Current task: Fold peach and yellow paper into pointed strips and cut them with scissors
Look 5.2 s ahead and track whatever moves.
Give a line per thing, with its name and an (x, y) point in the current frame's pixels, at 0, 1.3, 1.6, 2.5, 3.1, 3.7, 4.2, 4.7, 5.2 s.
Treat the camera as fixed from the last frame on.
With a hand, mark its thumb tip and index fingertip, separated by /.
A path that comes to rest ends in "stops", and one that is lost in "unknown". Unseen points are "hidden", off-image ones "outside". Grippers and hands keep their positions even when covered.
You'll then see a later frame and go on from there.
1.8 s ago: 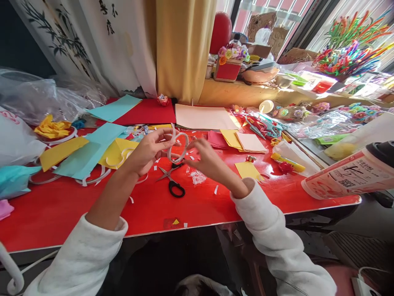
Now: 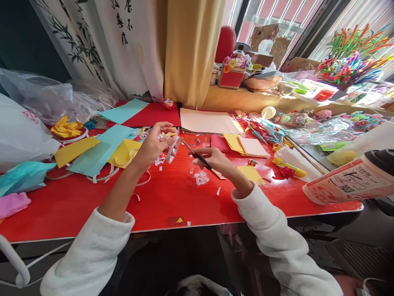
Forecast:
black-handled scissors: (196, 155) (201, 161) (200, 160) (190, 177) stops
thin white tape roll: (173, 150) (176, 161) (176, 160) (174, 155) (178, 166) stops
pointed folded peach paper: (218, 173) (218, 173) (218, 173) (215, 172) (213, 171) (205, 147) (203, 147) stops
left hand: (178, 139)/(174, 126) (184, 154)/(190, 144) (184, 153)/(190, 142) (182, 153)/(189, 143) (193, 155)/(194, 153) (196, 152)/(197, 144) (195, 151)/(193, 135) (195, 152)/(189, 131) (195, 151)/(190, 136)
right hand: (192, 162)/(189, 155) (197, 168)/(194, 164) (196, 168)/(195, 166) (204, 173)/(196, 163) (209, 173)/(213, 170) (203, 147)/(197, 148) (202, 146)/(195, 150) stops

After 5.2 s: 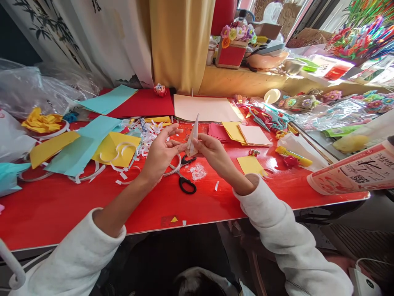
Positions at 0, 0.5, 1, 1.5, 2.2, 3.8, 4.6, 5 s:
black-handled scissors: (183, 174) (183, 174) (183, 174) (183, 174) (183, 174) (181, 178) (186, 149) (191, 141)
thin white tape roll: (170, 164) (170, 164) (170, 164) (170, 164) (170, 164) (158, 130) (146, 123) (169, 151)
pointed folded peach paper: (193, 138) (193, 139) (192, 138) (191, 141) (192, 141) (212, 153) stops
left hand: (187, 144)/(181, 126) (187, 144)/(183, 128) (191, 146)/(186, 134) (190, 143)/(190, 148) (187, 140)/(188, 147) (165, 126)/(164, 107) (159, 126)/(145, 97) (163, 129)/(152, 100)
right hand: (192, 139)/(190, 145) (192, 140)/(189, 146) (192, 140)/(188, 147) (193, 139)/(186, 140) (195, 138)/(193, 144) (190, 180)/(182, 173) (193, 163)/(186, 145) (193, 153)/(187, 132)

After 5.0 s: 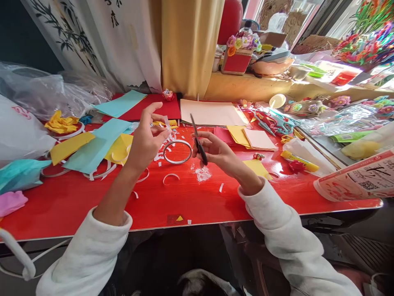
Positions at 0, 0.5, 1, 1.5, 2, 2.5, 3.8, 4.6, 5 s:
black-handled scissors: (198, 142) (207, 153) (205, 154) (203, 156) (199, 158) (202, 155) (190, 164) stops
thin white tape roll: (177, 152) (176, 157) (177, 161) (176, 160) (177, 164) (177, 161) (179, 143) (186, 158) (178, 148)
left hand: (172, 131)/(163, 105) (180, 135)/(173, 107) (182, 144)/(182, 116) (180, 135)/(185, 133) (185, 138)/(185, 141) (177, 129)/(177, 130) (184, 143)/(187, 127) (188, 150)/(200, 140) (184, 146)/(184, 135)
right hand: (200, 154)/(194, 135) (199, 163)/(195, 150) (200, 163)/(195, 154) (199, 165)/(196, 158) (195, 169)/(195, 161) (196, 167)/(197, 159) (215, 134)/(210, 135) (204, 143)/(203, 149) (217, 161)/(219, 148)

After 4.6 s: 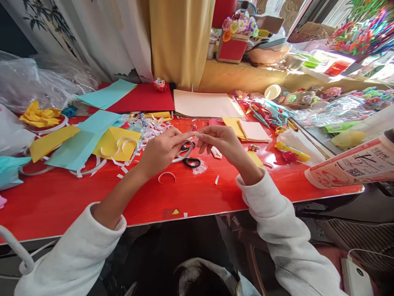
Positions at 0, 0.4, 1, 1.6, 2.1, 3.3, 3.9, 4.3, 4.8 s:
thin white tape roll: (180, 151) (171, 140) (171, 157) stops
pointed folded peach paper: (215, 151) (213, 148) (201, 148) (189, 140) stops
left hand: (183, 142)/(194, 132) (178, 138)/(178, 126) (182, 142)/(182, 144) (186, 136)/(186, 136) (185, 137)/(183, 135) (190, 144)/(187, 136) stops
right hand: (199, 134)/(198, 141) (212, 154)/(214, 141) (197, 156)/(202, 137) (194, 141)/(188, 130) (195, 140)/(194, 144) (192, 144)/(194, 148) (194, 143)/(193, 147) (192, 145)/(194, 148) (193, 145)/(196, 149)

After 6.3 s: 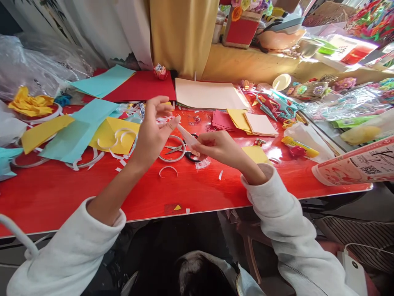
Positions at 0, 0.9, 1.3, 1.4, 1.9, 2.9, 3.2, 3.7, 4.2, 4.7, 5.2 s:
pointed folded peach paper: (190, 140) (199, 146) (189, 141) (189, 142) (188, 138) (193, 127) (194, 127) (194, 127) (195, 124) (196, 126) (192, 120)
left hand: (181, 120)/(178, 105) (194, 141)/(198, 141) (184, 131)/(187, 135) (185, 132)/(187, 136) (187, 128)/(187, 127) (188, 135)/(190, 133) (188, 137)/(193, 132) (189, 136)/(190, 136) (190, 136)/(191, 135) (190, 138)/(192, 137) (190, 135)/(189, 134)
right hand: (194, 145)/(204, 155) (197, 144)/(207, 155) (198, 146)/(195, 151) (197, 148)/(194, 153) (197, 145)/(193, 149) (198, 136)/(191, 138) (199, 136)/(191, 138) (198, 136)/(190, 139) (197, 137)/(191, 141) (196, 139)/(190, 143) (199, 137)/(192, 139)

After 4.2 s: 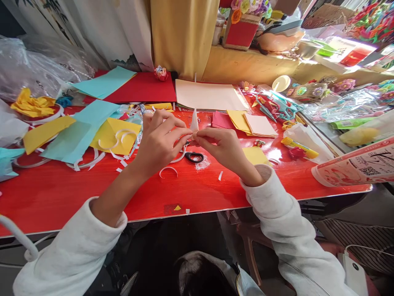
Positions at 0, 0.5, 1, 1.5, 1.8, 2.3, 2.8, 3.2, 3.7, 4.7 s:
pointed folded peach paper: (195, 125) (195, 127) (192, 121) (189, 123) (190, 121) (187, 124) (190, 131) stops
left hand: (190, 137)/(191, 136) (190, 139)/(192, 138) (189, 136)/(189, 135) (190, 140)/(188, 138) (188, 139)/(188, 137) (188, 140)/(189, 140) (187, 144)/(187, 146) (187, 146)/(188, 147) (188, 146)/(188, 149) (185, 142)/(183, 144)
right hand: (197, 138)/(190, 141) (196, 140)/(190, 144) (198, 138)/(191, 140) (197, 141)/(192, 144) (196, 141)/(192, 144) (197, 142)/(193, 148) (197, 146)/(193, 151) stops

